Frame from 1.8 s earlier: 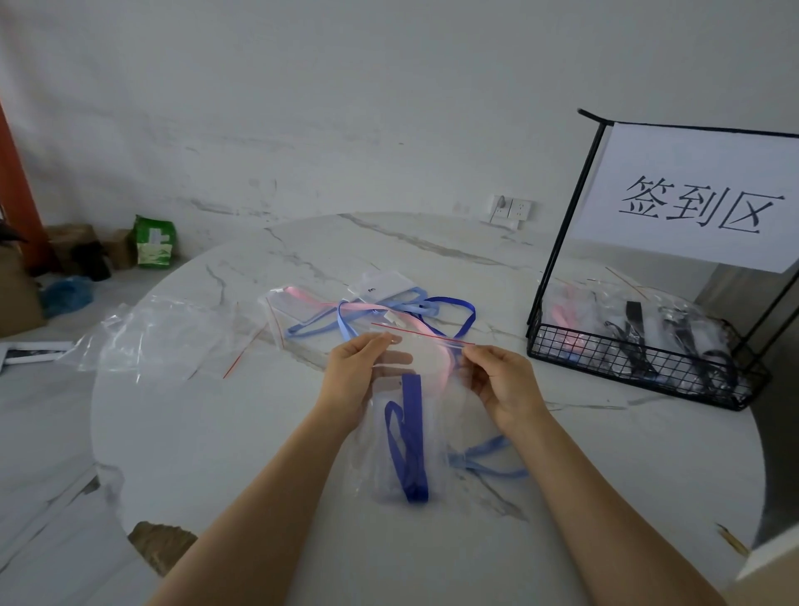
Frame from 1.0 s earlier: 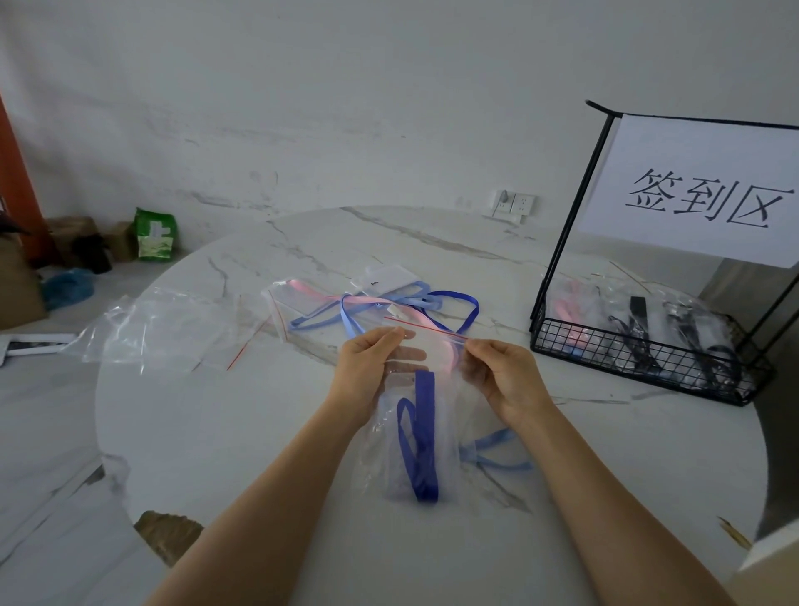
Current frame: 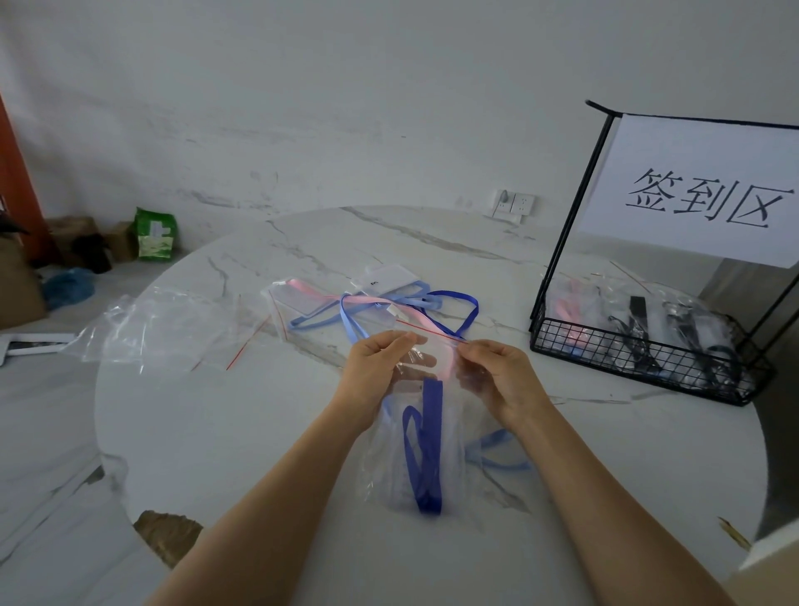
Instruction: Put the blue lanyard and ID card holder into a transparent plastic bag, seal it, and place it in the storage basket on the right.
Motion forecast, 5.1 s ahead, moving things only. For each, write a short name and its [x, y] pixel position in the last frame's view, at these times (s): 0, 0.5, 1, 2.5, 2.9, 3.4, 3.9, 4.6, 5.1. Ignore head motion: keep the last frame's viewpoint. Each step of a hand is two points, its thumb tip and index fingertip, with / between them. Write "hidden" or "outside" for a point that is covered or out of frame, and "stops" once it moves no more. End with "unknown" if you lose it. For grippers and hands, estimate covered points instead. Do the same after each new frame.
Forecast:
clear zip bag with dark blue lanyard and card holder: [422, 437] [418, 441] [420, 445] [423, 448] [426, 428] [455, 346] [528, 358] [730, 305] [699, 320]
left hand: [412, 336]/[430, 344] [426, 355]/[427, 355] [428, 364]/[431, 363] [414, 352]/[425, 357] [402, 322]/[432, 343] [422, 359]/[433, 359] [417, 331]/[413, 360] [444, 376]/[440, 370] [427, 383]/[418, 398]
right hand: [455, 347]/[452, 348] [440, 355]/[437, 353] [436, 360]/[432, 358] [442, 362]/[440, 361] [461, 349]/[455, 359] [479, 321]/[480, 305] [536, 346]/[535, 334] [780, 299]/[789, 265] [729, 306]/[735, 288]

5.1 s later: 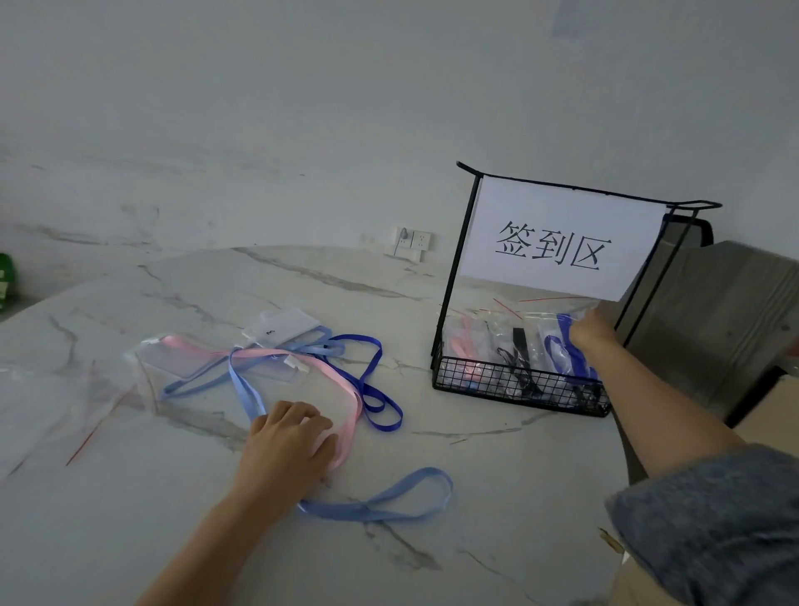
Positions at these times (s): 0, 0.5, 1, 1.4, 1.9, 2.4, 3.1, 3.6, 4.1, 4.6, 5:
clear zip bag with dark blue lanyard and card holder: [564, 347] [560, 363] [569, 364] [558, 374] stops
light blue lanyard with ID card holder: [252, 402] [252, 402] [252, 402] [252, 402] [248, 446] [289, 362] [309, 410] [302, 401] [275, 397] [277, 404] [253, 371]
left hand: [329, 443]/[321, 459] [332, 430]/[326, 425] [303, 409]/[303, 405] [203, 388]/[206, 376] [158, 408]/[166, 392] [182, 402]/[185, 384] [291, 423]/[278, 362] [248, 409]/[262, 415] [232, 407]/[237, 418] [268, 401]/[285, 400] [254, 379]/[270, 362]
right hand: [585, 333]/[587, 317] [563, 353]/[572, 354] [532, 346]/[542, 332] [365, 418]/[369, 424] [295, 469]/[301, 466] [349, 339]/[340, 353] [410, 226]/[430, 249] [491, 200]/[493, 212] [338, 368]/[302, 329] [299, 361]/[298, 392] [292, 397]/[298, 430]

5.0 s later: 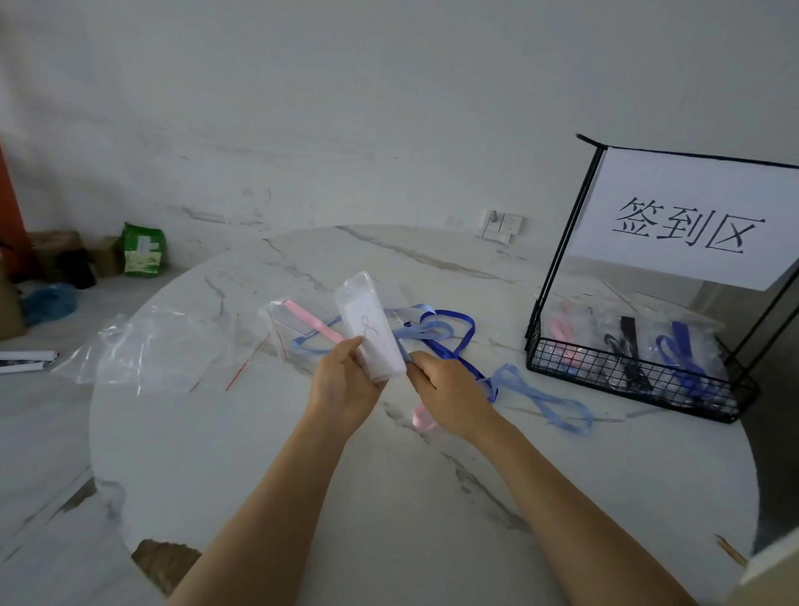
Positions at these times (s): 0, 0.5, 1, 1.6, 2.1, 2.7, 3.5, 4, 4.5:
light blue lanyard with ID card holder: [373, 329] [310, 323] [352, 322] [421, 390] [411, 397] [321, 323] [356, 325] [425, 382] [418, 399]
left hand: [367, 338]/[382, 325] [313, 334]/[312, 315] [337, 333]/[342, 330] [403, 383]/[411, 382] [395, 387]/[420, 388] [331, 343]/[326, 333] [343, 332]/[341, 322] [412, 376]/[409, 381] [410, 378]/[408, 388]
right hand: [401, 357]/[405, 387] [406, 382]/[402, 408] [471, 336]/[457, 358] [591, 297]/[554, 288] [539, 307]/[522, 305] [433, 367]/[441, 385] [410, 375]/[405, 378] [450, 361]/[455, 357] [444, 372]/[428, 340]

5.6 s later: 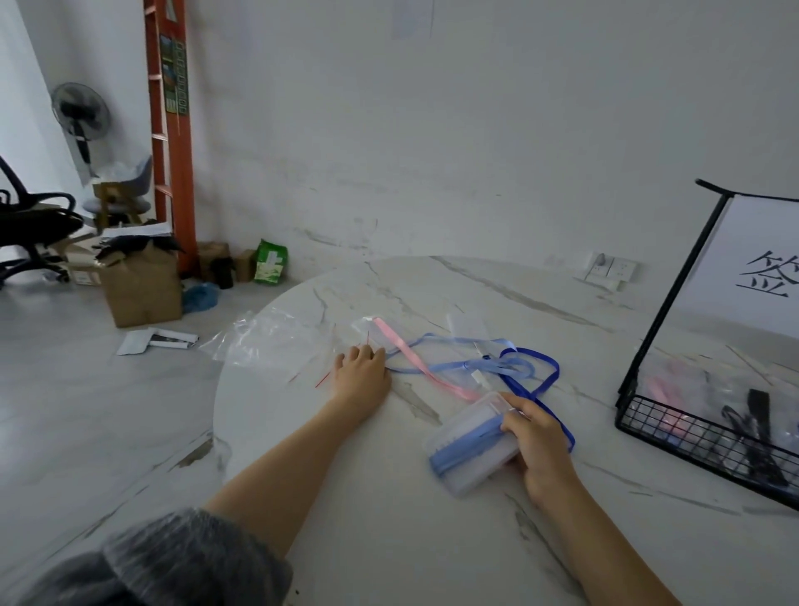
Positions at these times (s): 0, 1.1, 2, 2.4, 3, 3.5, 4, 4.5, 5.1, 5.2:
light blue lanyard with ID card holder: [472, 445] [483, 436] [522, 459] [516, 466] [531, 447] [552, 471] [554, 469] [558, 480] [534, 480] [537, 471]
clear zip bag with red seal line: [340, 345] [330, 335] [466, 373] [470, 375] [463, 370] [500, 422] [502, 422] [497, 440] [476, 399] [474, 400]
left hand: [383, 363]/[381, 350] [333, 344]/[343, 352] [481, 390]/[483, 402] [479, 388]/[477, 419] [484, 374]/[485, 392] [513, 405]/[518, 374] [509, 416]/[513, 378] [509, 409]/[509, 405] [457, 358]/[461, 352] [454, 356]/[461, 355]
right hand: [500, 414]/[490, 396] [512, 413]/[503, 388] [535, 428]/[511, 401] [522, 433]/[499, 408] [546, 417]/[521, 389] [554, 435]/[512, 402] [557, 432]/[517, 402] [556, 440]/[512, 409] [537, 436]/[496, 399] [543, 429]/[504, 389]

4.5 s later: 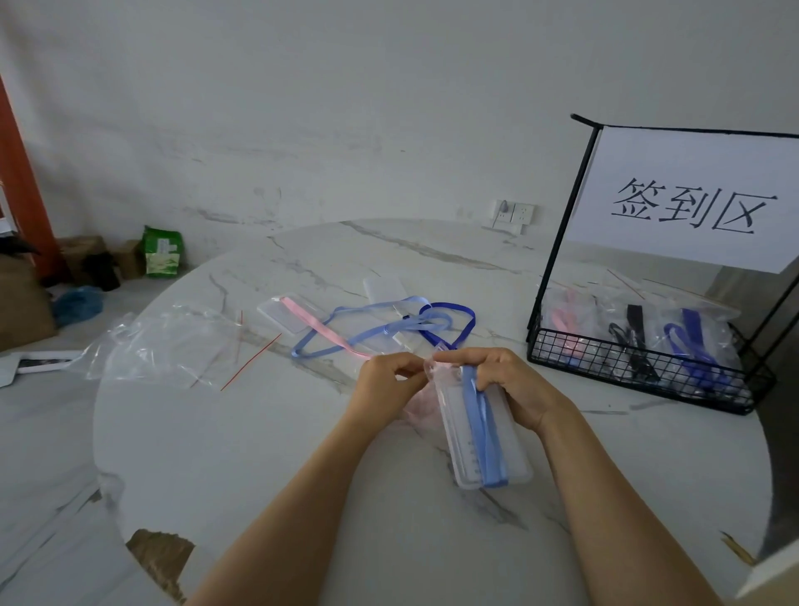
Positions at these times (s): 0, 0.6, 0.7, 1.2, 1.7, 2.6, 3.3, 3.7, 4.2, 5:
light blue lanyard with ID card holder: [481, 425] [459, 431] [461, 421] [485, 328] [458, 332] [460, 340] [432, 386] [424, 391] [439, 402] [423, 436]
clear zip bag with red seal line: [422, 400] [395, 365] [394, 366] [406, 368] [407, 368] [425, 404] [428, 411] [421, 377] [434, 377] [423, 417]
left hand: [430, 367]/[430, 363] [368, 327]/[374, 319] [366, 325]/[375, 323] [373, 330]/[383, 336] [384, 329]/[384, 334] [449, 369]/[415, 384] [437, 348]/[444, 342] [405, 322]/[424, 317] [396, 323]/[417, 324] [404, 341]/[418, 342]
right hand: [475, 388]/[432, 367] [456, 389]/[415, 361] [461, 381]/[422, 349] [523, 326]/[525, 301] [496, 315]/[504, 278] [484, 326]/[479, 294] [438, 344]/[432, 322] [440, 332]/[440, 308] [465, 311]/[452, 312] [453, 344]/[447, 349]

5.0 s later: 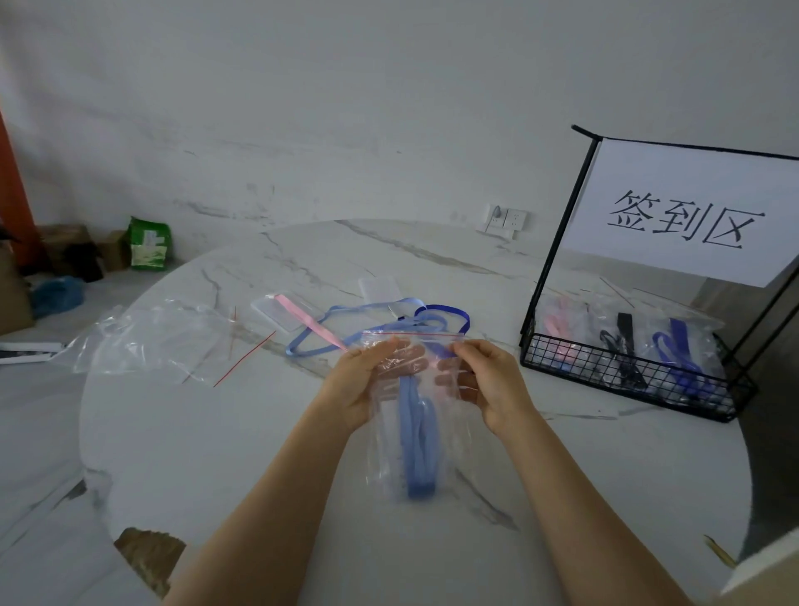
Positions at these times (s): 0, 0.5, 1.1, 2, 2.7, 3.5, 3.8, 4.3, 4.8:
light blue lanyard with ID card holder: [418, 437] [418, 436] [418, 441] [420, 446] [425, 448] [426, 457] stops
clear zip bag with red seal line: [418, 419] [418, 419] [418, 422] [420, 427] [423, 429] [426, 440] stops
left hand: [401, 342]/[416, 344] [399, 338]/[416, 340] [401, 339]/[417, 341] [411, 343]/[424, 347] [407, 346]/[419, 351] [425, 362]/[428, 363] [425, 359]/[427, 363] [424, 356]/[427, 360] [415, 354]/[419, 359]
right hand: [450, 347]/[444, 352] [458, 337]/[453, 343] [457, 333]/[449, 348] [448, 347]/[443, 347] [442, 348]/[440, 346] [434, 356]/[433, 356] stops

